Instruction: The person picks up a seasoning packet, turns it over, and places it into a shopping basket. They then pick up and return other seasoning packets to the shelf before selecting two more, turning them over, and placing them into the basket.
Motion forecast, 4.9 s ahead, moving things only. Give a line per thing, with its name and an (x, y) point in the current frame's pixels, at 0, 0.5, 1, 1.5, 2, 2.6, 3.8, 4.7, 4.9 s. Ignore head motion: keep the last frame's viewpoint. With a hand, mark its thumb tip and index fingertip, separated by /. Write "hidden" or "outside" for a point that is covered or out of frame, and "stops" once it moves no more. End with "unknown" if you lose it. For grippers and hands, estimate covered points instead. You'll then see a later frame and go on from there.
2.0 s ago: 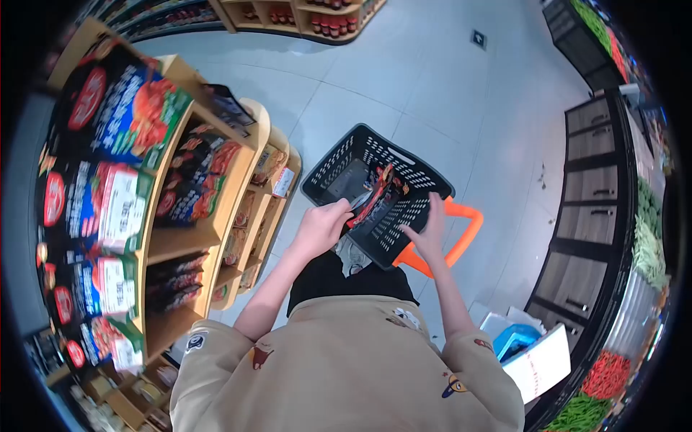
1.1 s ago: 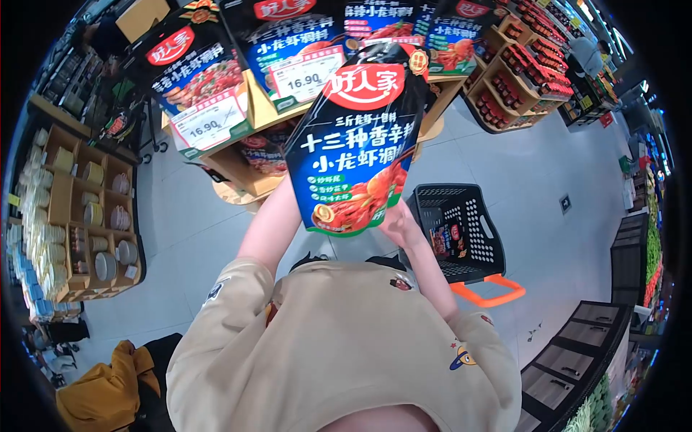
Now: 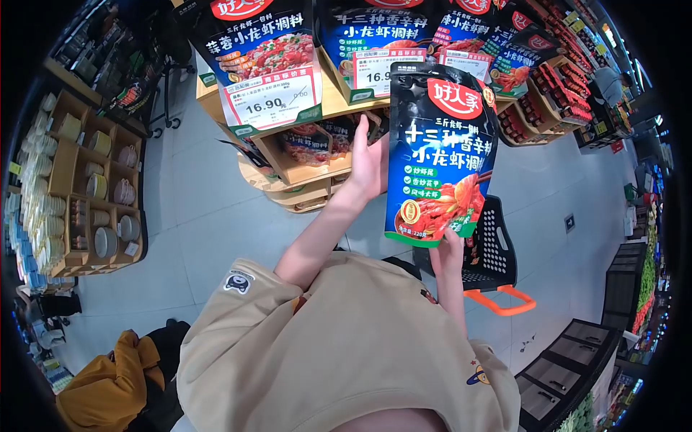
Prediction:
green-trimmed thirteen-spice seasoning packet: (440, 154) (426, 157) (380, 176) (370, 183) (369, 190) (373, 190) (370, 183) (375, 192) (374, 192)
left hand: (361, 115)/(416, 123) (372, 135)/(390, 123) (396, 159)/(409, 165) (397, 165)/(414, 180) (406, 167)/(431, 188) (411, 172)/(427, 189) (405, 164)/(427, 180) (405, 182)/(425, 190) (404, 181)/(424, 189)
right hand: (447, 230)/(451, 204) (436, 222)/(443, 202) (390, 256)/(404, 236) (378, 268)/(373, 257) (377, 277)/(368, 267) (378, 274)/(370, 264) (380, 263)/(385, 257) stops

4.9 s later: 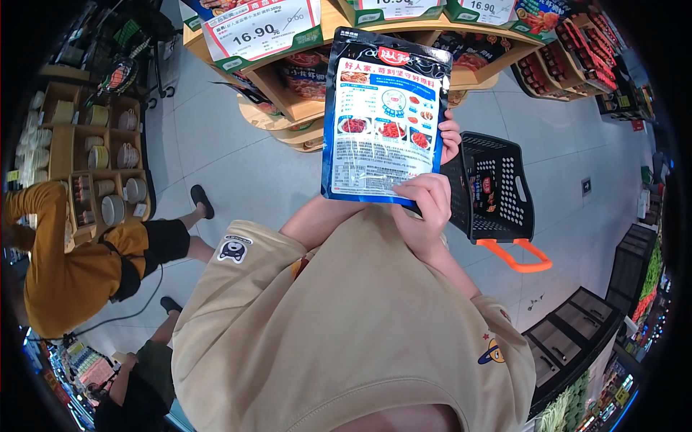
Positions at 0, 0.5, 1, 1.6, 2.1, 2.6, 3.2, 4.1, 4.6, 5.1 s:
green-trimmed thirteen-spice seasoning packet: (385, 119) (384, 119) (395, 110) (460, 57) (537, 18) (620, 123) (619, 114) (498, 89) (277, 121) (198, 113)
left hand: (421, 107)/(446, 118) (419, 108)/(445, 118) (394, 95)/(413, 102) (372, 13)/(366, 30) outside (418, 3)/(417, 11) (549, 65)/(542, 66) (494, 137)/(482, 101) (219, 137)/(219, 123) (152, 113)/(159, 108)
right hand: (393, 197)/(401, 191) (394, 198)/(401, 191) (425, 189)/(434, 189) (447, 130)/(455, 106) (546, 49)/(539, 42) (613, 137)/(613, 128) (614, 130)/(614, 123) (515, 105)/(513, 92) (313, 144)/(318, 129) (232, 135)/(227, 120)

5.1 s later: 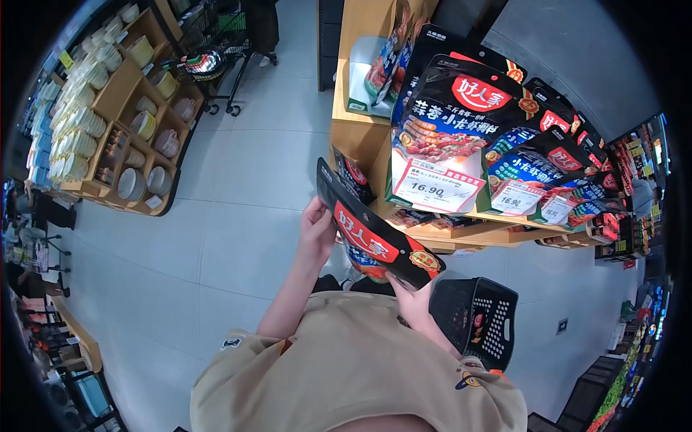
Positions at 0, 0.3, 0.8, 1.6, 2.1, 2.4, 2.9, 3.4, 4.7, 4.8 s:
green-trimmed thirteen-spice seasoning packet: (373, 240) (345, 187) (317, 55) (374, 35) (388, 49) (386, 50) (379, 56) (379, 56) hidden hidden
left hand: (332, 210)/(334, 204) (313, 145)/(314, 152) (297, 15)/(306, 22) (360, 3)/(365, 1) (376, 15)/(377, 26) (374, 24)/(381, 31) (327, 69)/(324, 47) (367, 239)/(371, 236) (468, 292)/(465, 293) (473, 297)/(471, 296)
right hand: (389, 272)/(391, 259) (363, 252)/(360, 221) (330, 106)/(328, 82) (359, 63)/(359, 65) (368, 79)/(369, 89) (367, 75)/(367, 85) (360, 84)/(385, 82) (366, 261)/(370, 252) (474, 349)/(473, 347) (480, 343)/(479, 341)

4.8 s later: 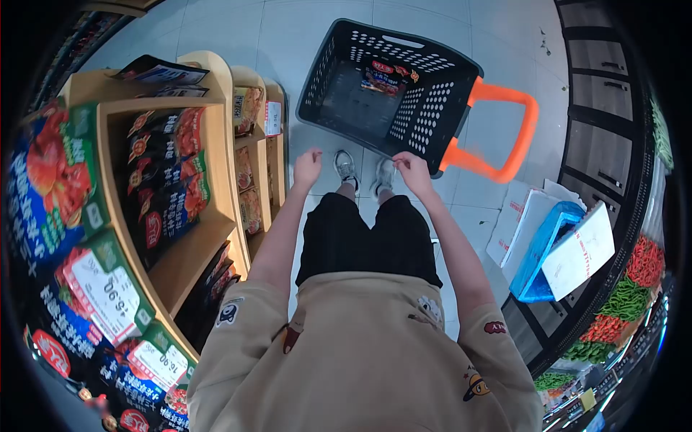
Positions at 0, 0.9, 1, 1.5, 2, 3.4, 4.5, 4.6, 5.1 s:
orange-trimmed garlic seasoning packet: (386, 77) (374, 76) (375, 75) (372, 104) (383, 151) (285, 251) (272, 305) (270, 304) (283, 299)
red-trimmed spicy seasoning packet: hidden hidden hidden hidden (405, 128) (254, 142) (272, 183) (273, 184) (281, 178)
left hand: (318, 157)/(319, 155) (343, 130)/(341, 127) (344, 130)/(342, 127) (343, 127)/(344, 127) (355, 168)/(315, 136) (263, 311)/(267, 290) (263, 352)/(261, 328) (263, 350)/(261, 326) (275, 334)/(275, 312)
right hand: (399, 163)/(396, 161) (398, 74)/(407, 70) (397, 76)/(403, 73) (390, 109)/(394, 113) (434, 145)/(441, 151) (333, 168)/(318, 181) (316, 160)/(300, 178) (318, 158)/(301, 176) (321, 152)/(307, 168)

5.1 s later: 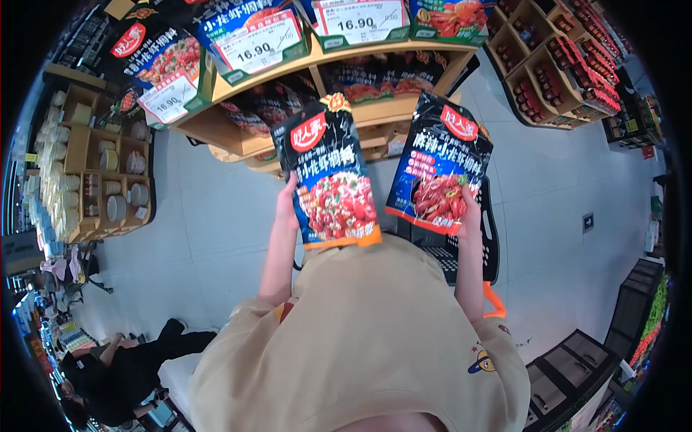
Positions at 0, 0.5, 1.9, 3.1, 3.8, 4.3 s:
orange-trimmed garlic seasoning packet: (328, 176) (323, 181) (281, 192) (226, 223) (226, 223) (224, 237)
red-trimmed spicy seasoning packet: (441, 164) (432, 167) (415, 43) outside outside outside
left hand: (293, 171)/(316, 170) (296, 179)/(319, 174) (267, 193)/(280, 187) (215, 231)/(226, 219) (214, 227)/(224, 217) (213, 239)/(220, 231)
right hand: (465, 185)/(450, 179) (458, 185)/(441, 181) (460, 60)/(437, 55) outside outside outside

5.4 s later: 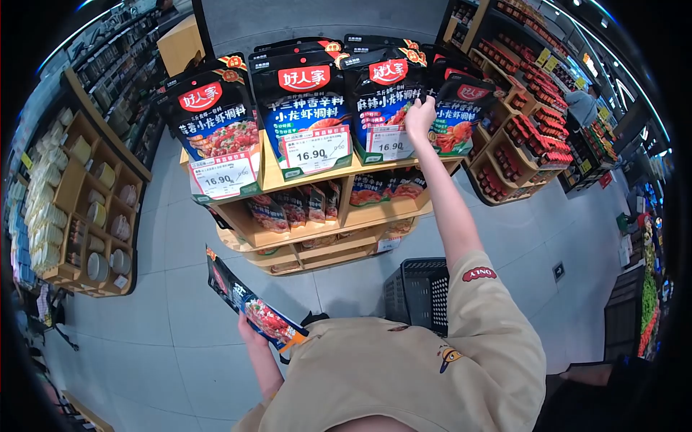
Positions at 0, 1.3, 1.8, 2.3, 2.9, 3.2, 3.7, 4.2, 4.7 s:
orange-trimmed garlic seasoning packet: (252, 306) (236, 266) (225, 216) (217, 191) (202, 101) (209, 110) (206, 125) (215, 130) (213, 127)
left hand: (242, 307)/(250, 301) (208, 284)/(218, 277) (185, 229)/(201, 223) (184, 202)/(190, 194) (169, 104)/(173, 102) (178, 115)/(180, 116) (180, 129)/(184, 126) (190, 136)/(192, 136) (186, 137)/(189, 143)
right hand: (418, 99)/(424, 98) (321, 143)/(319, 117) (259, 224)/(256, 212) (252, 192)/(253, 183) (229, 104)/(230, 96) (232, 118)/(234, 111) (230, 130)/(231, 123) (242, 133)/(249, 127) (245, 122)/(251, 133)

